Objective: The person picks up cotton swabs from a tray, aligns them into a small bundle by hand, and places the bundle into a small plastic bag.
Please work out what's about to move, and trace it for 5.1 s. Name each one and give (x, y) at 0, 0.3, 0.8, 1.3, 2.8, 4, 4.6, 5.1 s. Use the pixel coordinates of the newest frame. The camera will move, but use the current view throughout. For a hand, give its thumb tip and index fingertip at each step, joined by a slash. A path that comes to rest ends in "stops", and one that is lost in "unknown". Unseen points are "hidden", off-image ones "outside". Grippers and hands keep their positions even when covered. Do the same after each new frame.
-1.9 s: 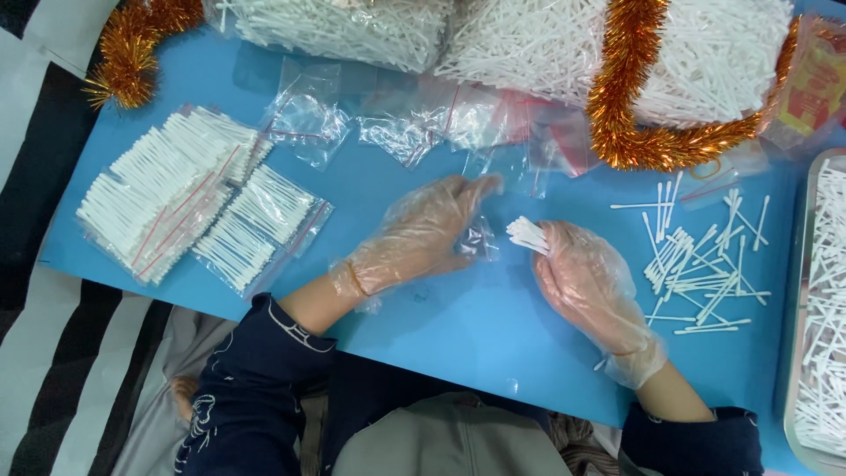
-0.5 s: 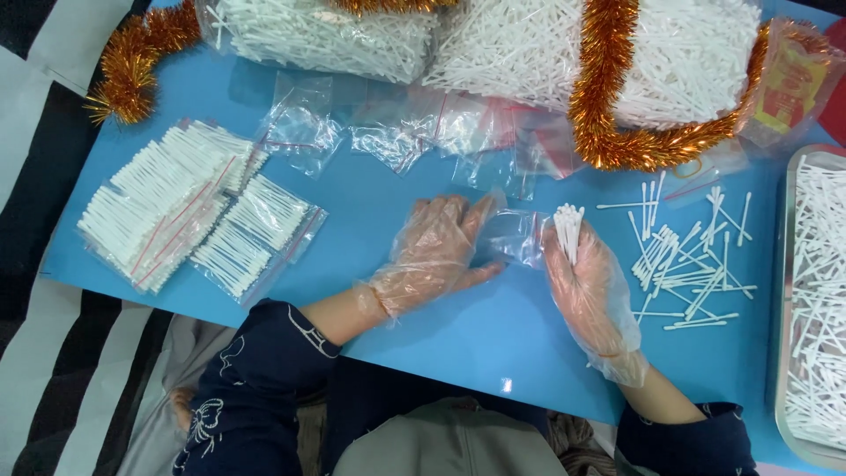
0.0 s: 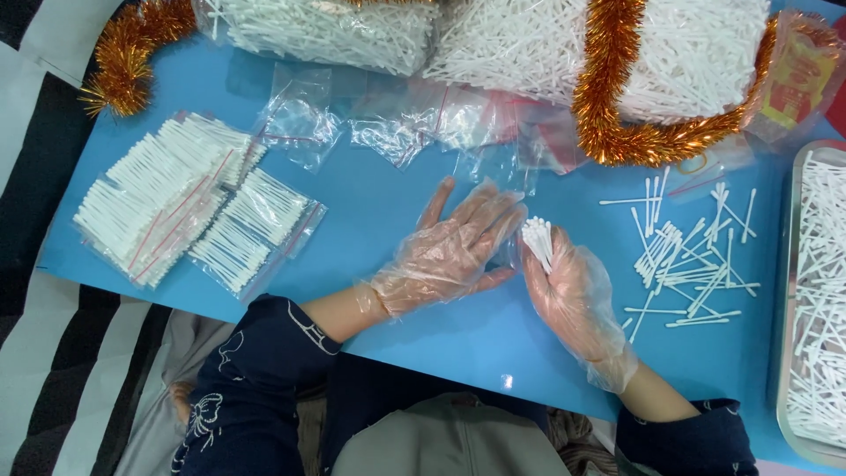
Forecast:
small clear zip bag: (513, 246) (510, 248) (492, 241) (497, 264) (485, 244) (502, 249) (507, 237) (509, 261)
thick bundle of white cotton swabs: (539, 245) (541, 244) (524, 250) (510, 267) (489, 244) (502, 250) (507, 237) (506, 262)
left hand: (513, 272)/(522, 208) (515, 269)/(520, 212) (495, 255)/(509, 204) (519, 284)/(514, 245) (514, 265)/(504, 183) (509, 253)/(493, 265) (508, 236)/(504, 242) (518, 259)/(525, 251)
right hand: (522, 246)/(533, 250) (515, 238)/(526, 245) (532, 268)/(534, 237) (524, 295)/(524, 203) (528, 258)/(539, 203) (519, 240)/(538, 224) (533, 235)/(539, 224) (514, 250)/(526, 226)

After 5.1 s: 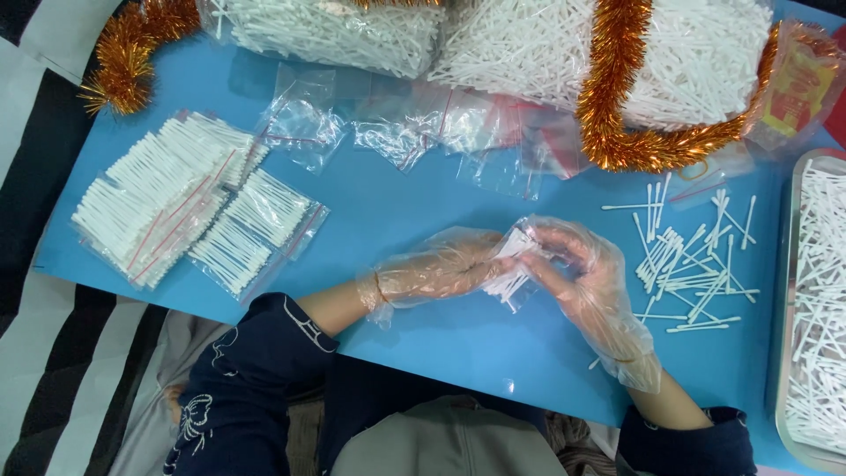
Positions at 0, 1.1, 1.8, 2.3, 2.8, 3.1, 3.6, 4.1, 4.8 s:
small clear zip bag: (513, 266) (511, 268) (507, 263) (500, 260) (502, 262) (500, 260) (505, 251) (502, 266) (505, 284)
thick bundle of white cotton swabs: (510, 267) (510, 268) (506, 265) (500, 261) (500, 263) (499, 262) (505, 252) (500, 271) (504, 291)
left hand: (522, 264)/(529, 257) (522, 280)/(507, 278) (517, 262)/(505, 264) (513, 264)/(514, 260) (513, 261)/(510, 266) (526, 272)/(522, 257) (525, 264)/(521, 245) (510, 242)/(517, 242) (519, 255)/(525, 255)
right hand: (519, 256)/(530, 231) (520, 265)/(521, 234) (517, 261)/(530, 233) (512, 255)/(521, 240) (514, 257)/(515, 239) (516, 257)/(521, 234) (539, 238)/(530, 231) (526, 252)/(546, 223) (520, 258)/(543, 232)

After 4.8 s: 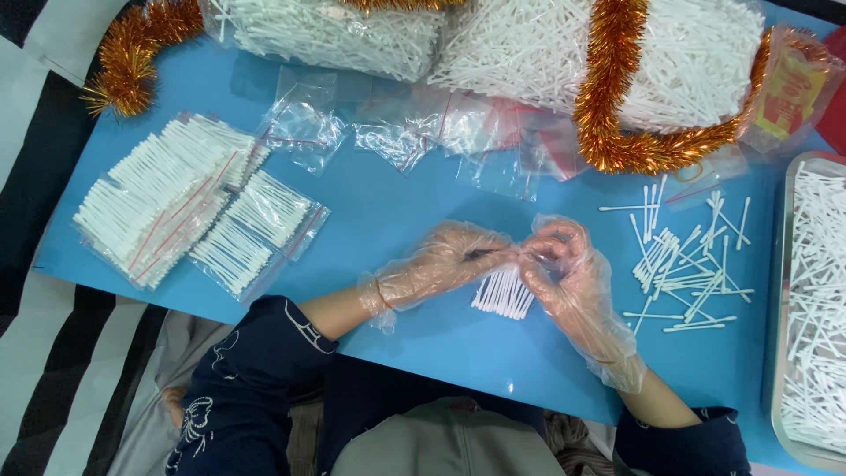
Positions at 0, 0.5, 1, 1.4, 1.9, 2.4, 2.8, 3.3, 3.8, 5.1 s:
small clear zip bag: (505, 283) (495, 270) (493, 275) (481, 274) (425, 308) (257, 253) (228, 266) stops
thick bundle of white cotton swabs: (504, 290) (493, 276) (492, 280) (479, 280) (424, 311) (256, 254) (223, 259) stops
left hand: (518, 255)/(524, 254) (501, 242)/(487, 241) (506, 250)/(481, 250) (482, 288)/(466, 275) (402, 324)/(373, 334) (214, 270)/(208, 247) (172, 288)/(172, 278) (173, 303)/(165, 293) (242, 325)/(235, 321) (638, 349)/(617, 309)
right hand: (519, 258)/(541, 232) (531, 252)/(556, 224) (519, 259)/(536, 228) (501, 267)/(499, 258) (414, 322)/(400, 313) (242, 271)/(213, 266) (227, 289)/(186, 282) (252, 301)/(202, 284) (282, 310)/(242, 282) (675, 296)/(741, 256)

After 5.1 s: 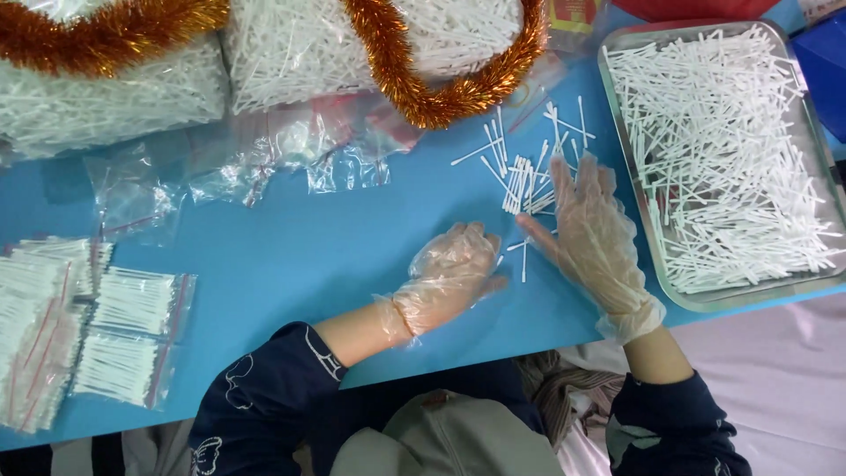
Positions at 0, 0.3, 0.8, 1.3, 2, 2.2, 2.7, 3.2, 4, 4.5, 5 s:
small bunch of white cotton swabs: (525, 185) (525, 185) (512, 164) (526, 131) (469, 204) (436, 209) (376, 214) (378, 222) (381, 235) (370, 228) (368, 235)
left hand: (510, 280)/(483, 252) (475, 185)/(469, 202) (462, 160)/(470, 166) (466, 174)/(457, 156) (471, 222)/(458, 226) (437, 220)/(433, 220) (384, 220)/(408, 206) (385, 237)/(402, 234) (397, 254)/(420, 263) (391, 227)/(402, 249) (393, 237)/(409, 254)
right hand: (520, 221)/(557, 163) (501, 194)/(536, 147) (505, 174)/(511, 161) (526, 142)/(524, 137) (469, 191)/(478, 193) (496, 159)/(499, 167) (484, 199)/(482, 136) (388, 238)/(353, 213) (382, 231)/(357, 211) (386, 213)/(373, 192) (374, 233)/(355, 204)

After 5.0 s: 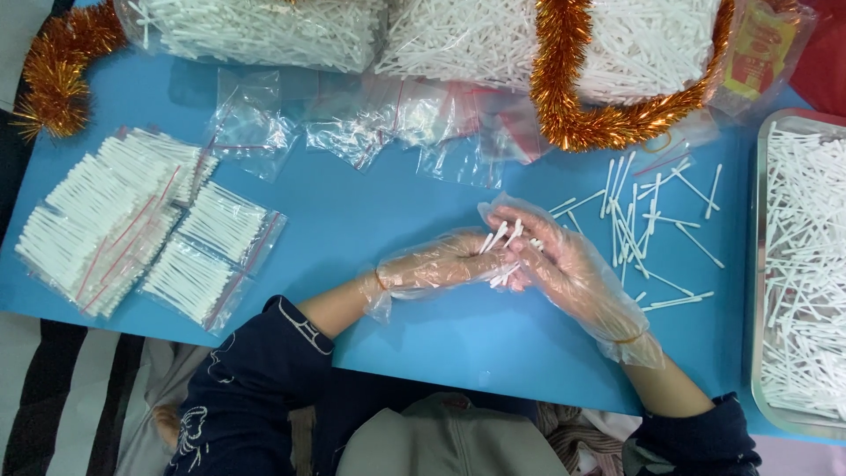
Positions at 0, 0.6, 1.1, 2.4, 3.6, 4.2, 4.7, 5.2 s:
small bunch of white cotton swabs: (500, 249) (487, 216) (491, 254) (481, 228) (489, 233) (498, 247) (484, 253) (468, 259)
left hand: (526, 260)/(528, 280) (493, 220)/(504, 249) (517, 244)/(518, 267) (497, 209)/(501, 235) (537, 223)/(542, 232) (498, 237)/(513, 234) (475, 234)/(501, 229) (449, 275)/(444, 243)
right hand: (502, 247)/(487, 210) (584, 202)/(572, 179) (551, 219)/(551, 186) (524, 239)/(486, 220) (506, 264)/(514, 262) (507, 267)/(529, 214) (486, 274)/(484, 261) (467, 240)/(460, 232)

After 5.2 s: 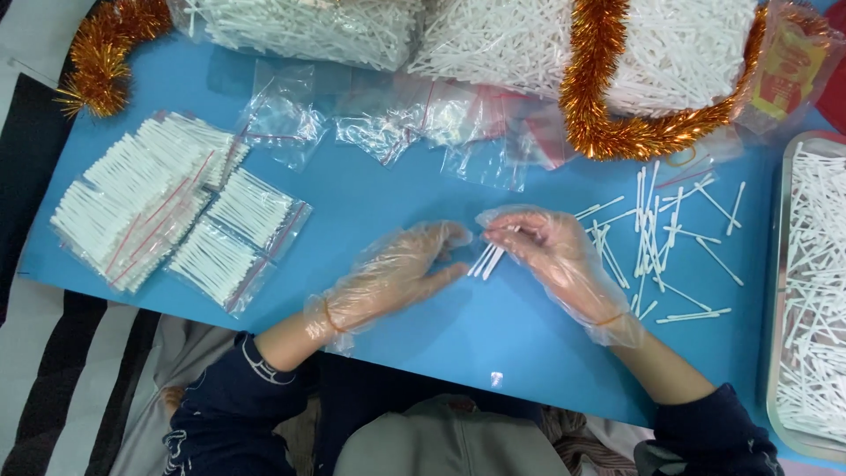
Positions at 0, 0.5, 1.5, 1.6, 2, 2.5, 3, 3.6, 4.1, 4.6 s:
small bunch of white cotton swabs: (489, 258) (480, 228) stops
small bunch of white cotton swabs: (607, 254) (607, 254) (608, 238) (607, 235) (600, 230) (623, 215) (597, 239) (586, 250) (589, 243) (565, 253)
left hand: (471, 271)/(467, 240) (454, 259)/(451, 229) (555, 213)/(553, 226) (559, 211)/(556, 224) (561, 208)/(548, 225) (594, 235)/(578, 210) (596, 268)/(580, 261) (585, 272)/(579, 273) (576, 271)/(564, 277) (579, 262)/(566, 274)
right hand: (491, 238)/(485, 229) (479, 225)/(465, 204) (588, 246)/(623, 255) (594, 244)/(615, 257) (606, 249)/(626, 251) (609, 234)/(623, 234) (587, 237)/(559, 247) (572, 246)/(540, 248) (575, 246)/(558, 239) (562, 252)/(558, 228)

